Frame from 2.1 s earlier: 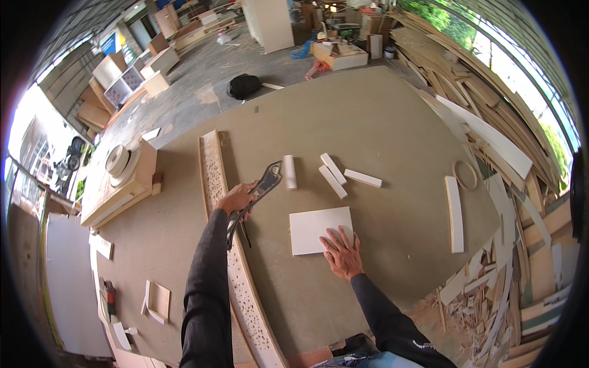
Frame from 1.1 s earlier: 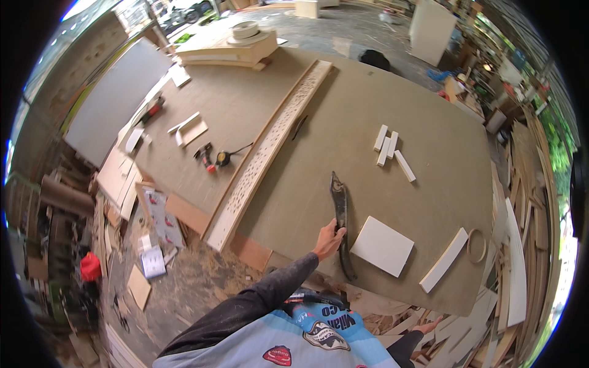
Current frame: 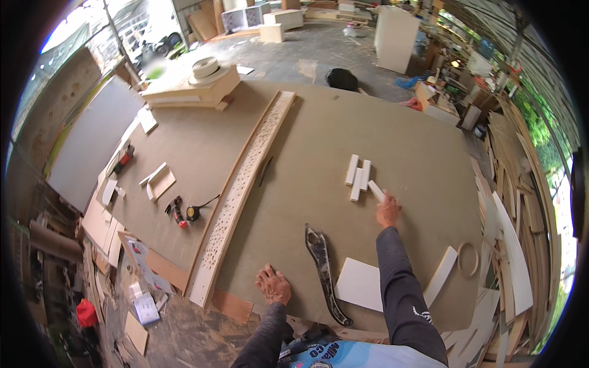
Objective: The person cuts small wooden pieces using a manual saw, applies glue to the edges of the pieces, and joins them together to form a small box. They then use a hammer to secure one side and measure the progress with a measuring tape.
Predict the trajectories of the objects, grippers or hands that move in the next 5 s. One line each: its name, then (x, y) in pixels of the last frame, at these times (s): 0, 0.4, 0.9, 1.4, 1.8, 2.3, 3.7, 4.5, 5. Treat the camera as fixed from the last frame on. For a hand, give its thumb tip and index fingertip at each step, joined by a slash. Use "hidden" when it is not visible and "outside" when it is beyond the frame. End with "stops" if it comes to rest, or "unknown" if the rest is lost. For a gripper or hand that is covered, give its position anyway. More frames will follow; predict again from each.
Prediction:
bunch of short white wooden strips: (362, 178) (352, 170) (329, 202) (178, 272) (141, 255) (159, 218) (165, 223) stops
small wooden box with rounded corner: (160, 183) (160, 183) (160, 183) (160, 183) (160, 183) (160, 183) (142, 199) stops
left hand: (279, 274)/(268, 265) (286, 277)/(274, 268) (291, 273)/(280, 263) (188, 281)/(198, 264) (160, 285)/(155, 272) (148, 244)/(150, 241) (139, 218)/(141, 210) stops
right hand: (381, 203)/(388, 191) (353, 175)/(371, 165) (330, 205)/(346, 190) (200, 274)/(215, 255) (152, 259)/(168, 245) (166, 233)/(173, 210) (144, 213)/(152, 212) (152, 223)/(152, 215) (153, 224)/(154, 215)

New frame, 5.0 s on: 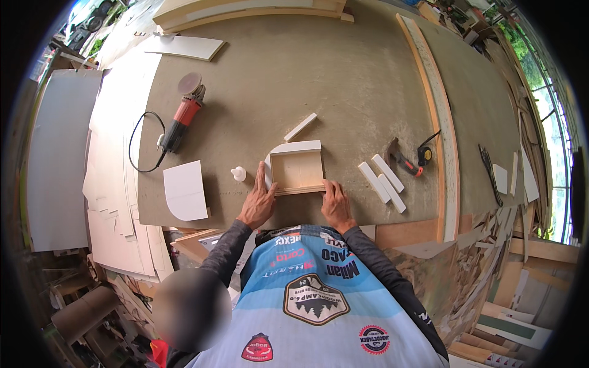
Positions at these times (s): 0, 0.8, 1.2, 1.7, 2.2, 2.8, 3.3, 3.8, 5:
small white glue bottle: (239, 174) (239, 174) (239, 174) (239, 174) (239, 174) (239, 174) (239, 174) (234, 175) (304, 185)
small white bottle cap: (234, 171) (234, 171) (234, 171) (234, 171) (234, 171) (234, 171) (234, 171) (227, 172) (287, 180)
left hand: (271, 198)/(275, 185) (267, 199)/(276, 186) (273, 199)/(274, 185) (270, 209)/(277, 195) (272, 210)/(276, 201) (274, 202)/(276, 195) (245, 187)/(228, 181) (241, 175)/(232, 170) (290, 181)/(289, 177)
right hand: (326, 193)/(324, 181) (326, 195)/(322, 180) (326, 196)/(322, 180) (327, 198)/(323, 181) (326, 199)/(322, 184) (323, 197)/(322, 181) (341, 332)/(346, 330) (277, 292)/(267, 280) (313, 183)/(301, 180)

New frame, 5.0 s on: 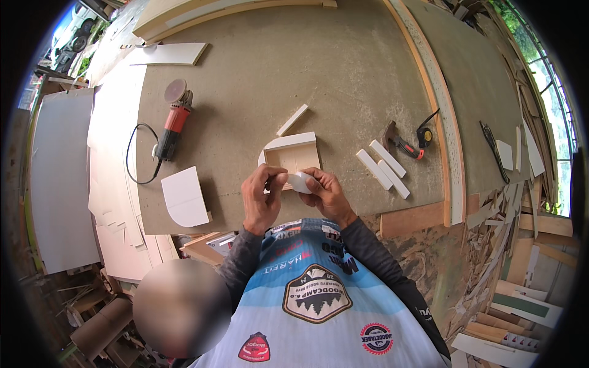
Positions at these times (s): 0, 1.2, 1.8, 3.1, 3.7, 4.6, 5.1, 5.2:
small white glue bottle: (299, 181) (343, 183) (315, 161) (299, 191) (300, 191) (334, 189) (356, 183) (367, 181)
small white bottle cap: (281, 178) hidden (236, 186) stops
left hand: (285, 178)/(283, 175) (255, 191)/(251, 180) (284, 207)/(292, 189) (283, 179)/(280, 174) (283, 180)/(281, 174) (282, 180)/(280, 174) (284, 182)/(281, 177) (284, 183)/(281, 179)
right hand: (309, 178)/(297, 176) (347, 186)/(343, 177) (318, 163)/(314, 156) (299, 195)/(303, 184) (298, 195)/(303, 185) (331, 190)/(336, 183) (357, 186)/(361, 177) (366, 183)/(370, 172)

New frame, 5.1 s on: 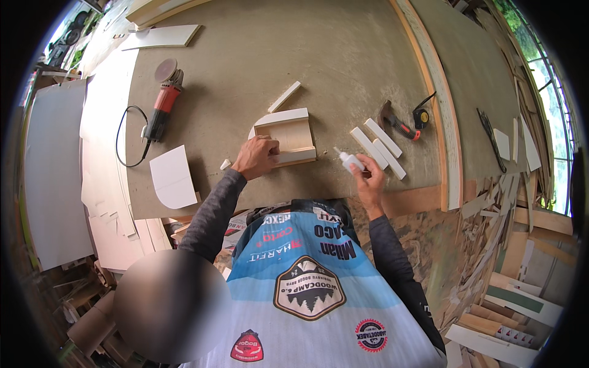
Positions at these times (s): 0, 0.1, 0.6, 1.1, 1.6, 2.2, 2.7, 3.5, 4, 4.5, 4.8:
short white-faced plywood strip: (292, 156) (292, 157) (291, 161) (292, 161) (293, 162) (291, 163) (291, 167) (286, 164) stops
small white glue bottle: (351, 162) (362, 160) (345, 142) stops
left hand: (275, 160)/(272, 155) (275, 161)/(273, 157) (276, 168)/(276, 164) (261, 179)/(273, 165) (264, 175)/(275, 166) (263, 179)/(279, 166) (265, 183)/(280, 168) (266, 182)/(278, 166) (268, 176)/(268, 161) (265, 179)/(262, 150) (274, 176)/(269, 125)
right hand: (351, 164)/(356, 156) (360, 161)/(365, 152) (341, 146)/(349, 137) (337, 151)/(346, 140) (340, 164)/(355, 150) (314, 168)/(312, 155) (315, 171)/(313, 155) (312, 169)/(312, 157) (302, 168)/(300, 157) (298, 167)/(296, 162) (296, 170)/(295, 161)

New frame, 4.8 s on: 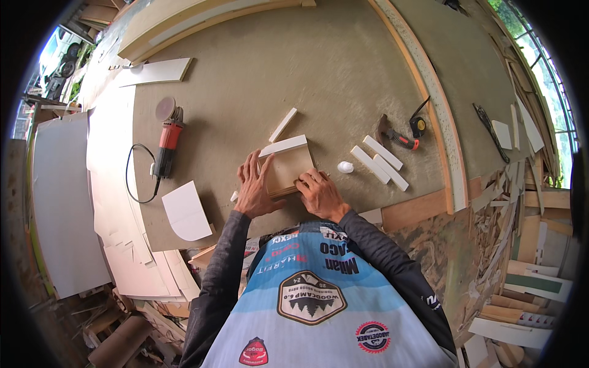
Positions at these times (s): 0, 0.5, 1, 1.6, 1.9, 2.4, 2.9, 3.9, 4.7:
short white-faced plywood strip: (290, 190) (295, 187) (290, 187) hidden hidden hidden hidden hidden (241, 152)
small wooden box with rounded corner: (285, 167) (289, 164) (285, 165) (289, 198) (288, 197) (288, 197) (288, 197) (286, 195) (249, 134)
white-backed wooden box panel with rounded corner: (187, 212) (187, 212) (187, 212) (187, 212) (187, 212) (187, 212) (188, 211) (204, 228) (282, 216)
left hand: (283, 202)/(273, 154) (286, 198)/(283, 145) (260, 159)/(257, 153) (262, 209)/(254, 190) (258, 213)/(251, 191) (230, 211)/(215, 193) (202, 212)/(169, 227) (197, 254)/(176, 230) (274, 239)/(281, 226)
right hand: (303, 194)/(301, 186) (334, 199)/(337, 191) (301, 147)/(307, 130) (321, 201)/(317, 177) (335, 203)/(327, 172) (342, 208)/(336, 192) (350, 207)/(346, 199) (322, 205)/(322, 185) (309, 159)/(307, 157)

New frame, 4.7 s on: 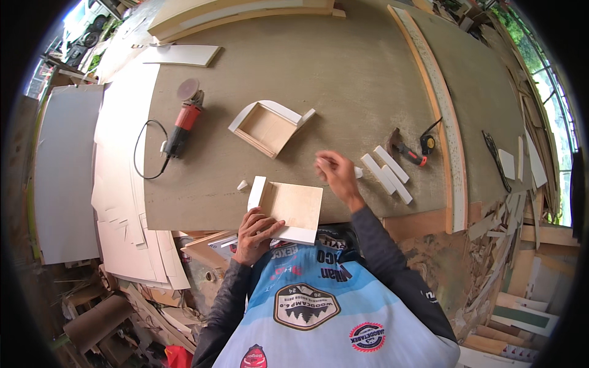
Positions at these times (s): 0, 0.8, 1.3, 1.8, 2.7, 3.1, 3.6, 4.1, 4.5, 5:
short white-faced plywood strip: (378, 174) (386, 177) (309, 189) (314, 198) (304, 193) (328, 198) (299, 173) (300, 178) (299, 182) (292, 179)
white-backed wooden box panel with rounded corner: (287, 210) (302, 199) (301, 198) (301, 198) (301, 198) (301, 198) (297, 196) (295, 199) (290, 202) (286, 201)
left hand: (275, 233)/(285, 220) (290, 206)/(294, 190) (295, 190)/(299, 171) (307, 194)/(307, 189) (304, 196)/(304, 191) (218, 182)/(227, 186) (281, 181)/(283, 164) (278, 180)/(288, 171) (276, 182)/(287, 167) (270, 181)/(277, 158)
right hand: (321, 160)/(319, 158) (394, 193)/(398, 186) (330, 200)/(330, 191) (323, 210)/(320, 194) (318, 208)/(321, 195) (340, 209)/(345, 198) (319, 182)/(316, 170) (321, 189)/(313, 175) (318, 192)/(312, 180) (316, 192)/(310, 182)

